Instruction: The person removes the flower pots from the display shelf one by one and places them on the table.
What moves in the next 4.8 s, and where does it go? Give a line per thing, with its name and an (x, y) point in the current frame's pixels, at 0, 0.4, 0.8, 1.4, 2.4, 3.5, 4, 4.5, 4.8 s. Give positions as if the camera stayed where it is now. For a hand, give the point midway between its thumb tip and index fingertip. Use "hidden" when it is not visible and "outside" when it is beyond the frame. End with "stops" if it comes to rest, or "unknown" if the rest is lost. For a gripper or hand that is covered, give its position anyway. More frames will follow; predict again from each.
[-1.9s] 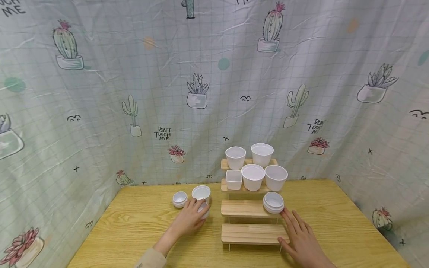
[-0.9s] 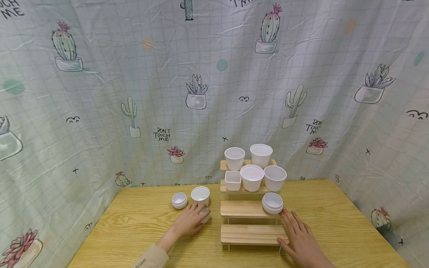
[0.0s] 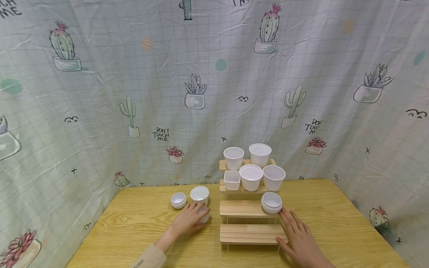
left hand: (207, 218) (206, 218) (207, 218) (225, 221) (258, 214) (280, 208) (279, 208) (276, 210) (276, 212)

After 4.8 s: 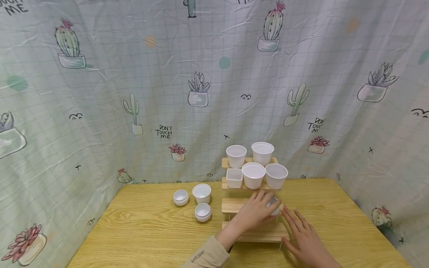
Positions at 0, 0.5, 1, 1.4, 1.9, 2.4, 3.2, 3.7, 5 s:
small round white pot: (272, 205) (266, 208) (256, 211) (248, 212) (237, 213) (223, 213) (196, 211) (185, 208) (162, 199)
left hand: (278, 210) (273, 214) (263, 217) (256, 217) (244, 217) (229, 217) (202, 215) (191, 211) (166, 199)

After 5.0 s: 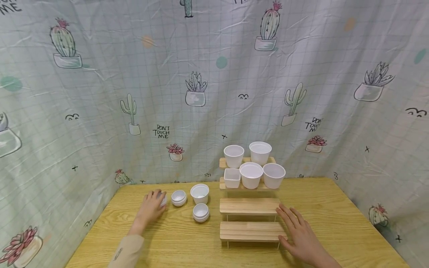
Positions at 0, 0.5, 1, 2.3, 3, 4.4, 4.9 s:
left hand: (164, 200) (164, 201) (166, 200) (175, 205) (195, 206) (229, 183) (231, 179)

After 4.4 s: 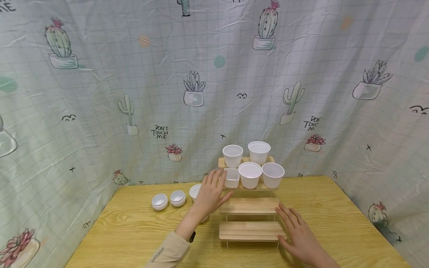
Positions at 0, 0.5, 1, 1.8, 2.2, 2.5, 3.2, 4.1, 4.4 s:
square white pot: (231, 178) (231, 178) (231, 178) (229, 180) (222, 184) (213, 190) (195, 199) (178, 206) (177, 209)
left hand: (228, 183) (230, 179) (232, 177) (231, 179) (225, 184) (217, 190) (196, 197) (180, 205) (179, 208)

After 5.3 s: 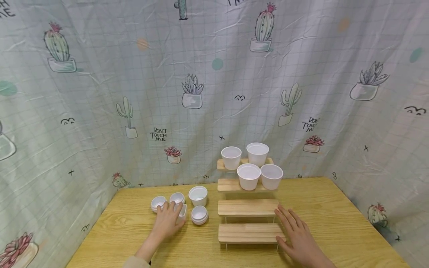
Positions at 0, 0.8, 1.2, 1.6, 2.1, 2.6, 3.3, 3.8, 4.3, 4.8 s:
left hand: (182, 213) (182, 215) (182, 214) (181, 211) (191, 202) (205, 198) (226, 185) (244, 181) (254, 177) (257, 175)

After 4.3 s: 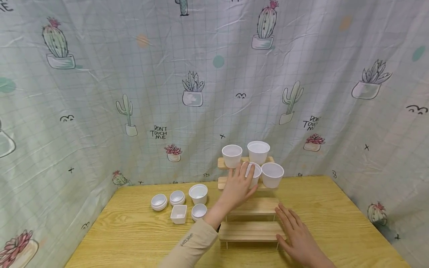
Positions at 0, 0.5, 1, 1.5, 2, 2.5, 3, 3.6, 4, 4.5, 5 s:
wide tapered white pot: (250, 175) (250, 175) (250, 176) (250, 177) (247, 180) (242, 182) (233, 187) (214, 198) (198, 205) (183, 206) (166, 205)
left hand: (255, 176) (258, 174) (257, 173) (257, 174) (254, 178) (250, 182) (240, 187) (221, 197) (206, 204) (190, 205) (174, 203)

